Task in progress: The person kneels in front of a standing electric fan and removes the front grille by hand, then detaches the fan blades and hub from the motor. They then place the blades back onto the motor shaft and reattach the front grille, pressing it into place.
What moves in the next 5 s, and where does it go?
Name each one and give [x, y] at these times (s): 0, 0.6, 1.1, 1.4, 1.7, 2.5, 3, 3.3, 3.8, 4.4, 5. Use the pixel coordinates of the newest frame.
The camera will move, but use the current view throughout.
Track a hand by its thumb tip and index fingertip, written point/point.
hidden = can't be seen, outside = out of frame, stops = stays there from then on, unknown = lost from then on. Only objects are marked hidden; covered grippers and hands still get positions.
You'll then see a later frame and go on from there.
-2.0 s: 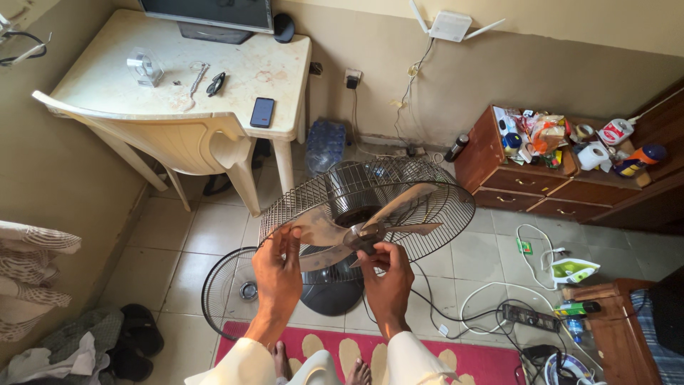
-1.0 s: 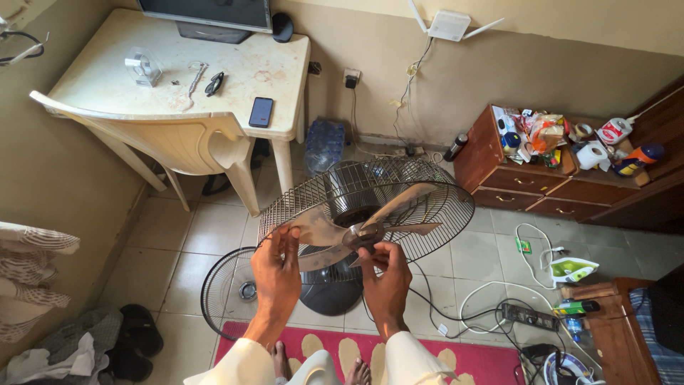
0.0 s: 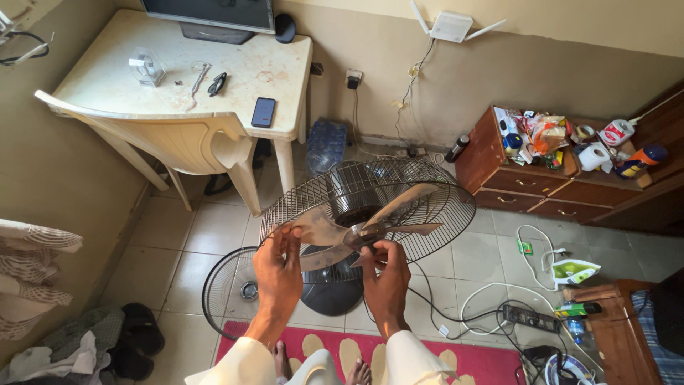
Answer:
small round blade cap nut: [370, 249] [376, 258] [392, 252] [393, 250] [389, 255] [275, 283] [166, 305] [201, 300] [253, 306] [253, 294] [251, 291]
left hand: [298, 232]/[295, 228] [298, 231]/[294, 226] [302, 267]/[301, 253] [344, 280]/[342, 256] [384, 278]/[382, 239] [278, 306]/[262, 285] [164, 316]/[170, 302] [158, 310]/[166, 303] [201, 320]/[207, 314] [229, 335]/[233, 329] [201, 313]/[206, 308]
right hand: [363, 249]/[374, 247] [380, 260]/[386, 253] [395, 268]/[400, 231] [403, 261]/[398, 240] [414, 257]/[386, 264] [292, 299]/[288, 283] [167, 325]/[157, 287] [202, 311]/[201, 291] [254, 315]/[255, 301] [255, 303]/[263, 286] [236, 306]/[243, 298]

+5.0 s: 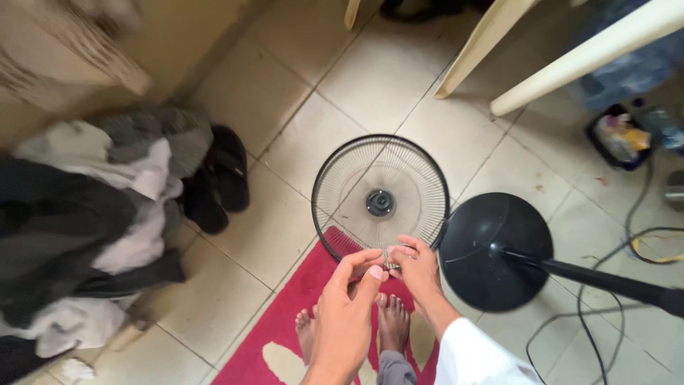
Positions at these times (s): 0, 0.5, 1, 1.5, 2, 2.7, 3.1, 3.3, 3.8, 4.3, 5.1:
left hand: [377, 269]/[379, 255] outside unknown
right hand: [390, 245]/[398, 231] outside unknown

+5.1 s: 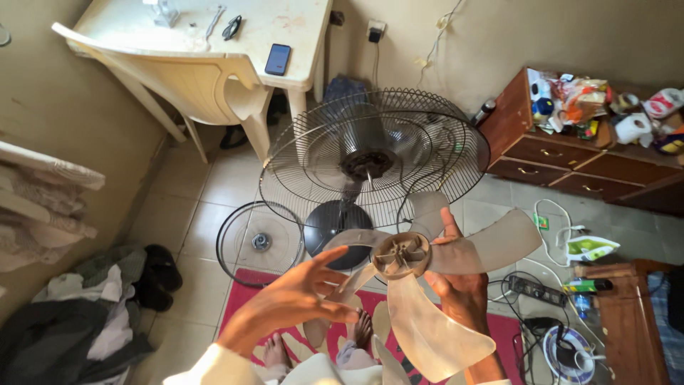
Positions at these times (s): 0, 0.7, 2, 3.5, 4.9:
translucent five-blade fan propeller: [402, 256] [363, 281] [355, 242] [233, 320] [259, 242]
left hand: [349, 320]/[343, 250] [316, 328]/[307, 261] [303, 309]/[355, 289] [149, 378]/[182, 368] [219, 280]/[227, 285]
right hand: [427, 274]/[442, 238] [452, 368]/[457, 342] [434, 274]/[417, 271] [306, 282]/[303, 277] [275, 271]/[279, 267]

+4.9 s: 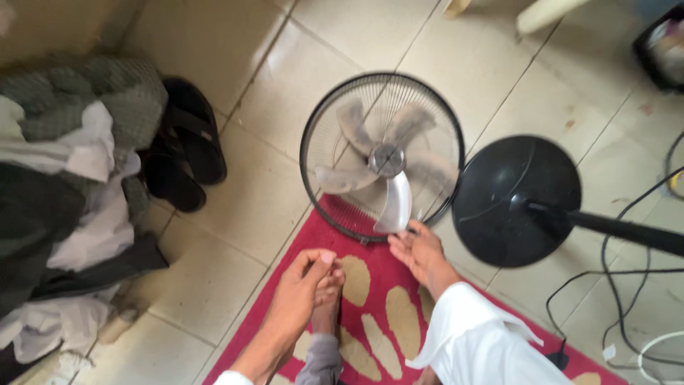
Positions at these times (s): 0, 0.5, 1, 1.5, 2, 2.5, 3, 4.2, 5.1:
translucent five-blade fan propeller: [387, 160] [384, 180] [384, 180] [384, 180] [384, 180] [384, 180] [384, 180] hidden hidden
left hand: [327, 254]/[336, 261] [388, 239]/[396, 215] outside outside unknown
right hand: [402, 232]/[404, 218] [478, 253]/[467, 232] outside/[678, 367] outside unknown

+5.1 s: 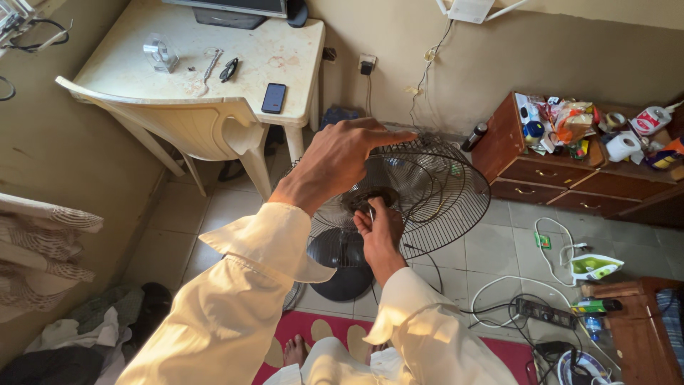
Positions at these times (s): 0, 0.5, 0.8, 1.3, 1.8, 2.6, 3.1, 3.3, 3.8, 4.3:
right hand: [372, 195]/[373, 202] [367, 198]/[382, 204] [363, 203]/[382, 206] [377, 198]/[378, 204] [386, 201]/[374, 208] [374, 197]/[367, 202] [361, 204]/[382, 205] [364, 205]/[381, 209] [359, 205]/[382, 204] [370, 204]/[380, 209]

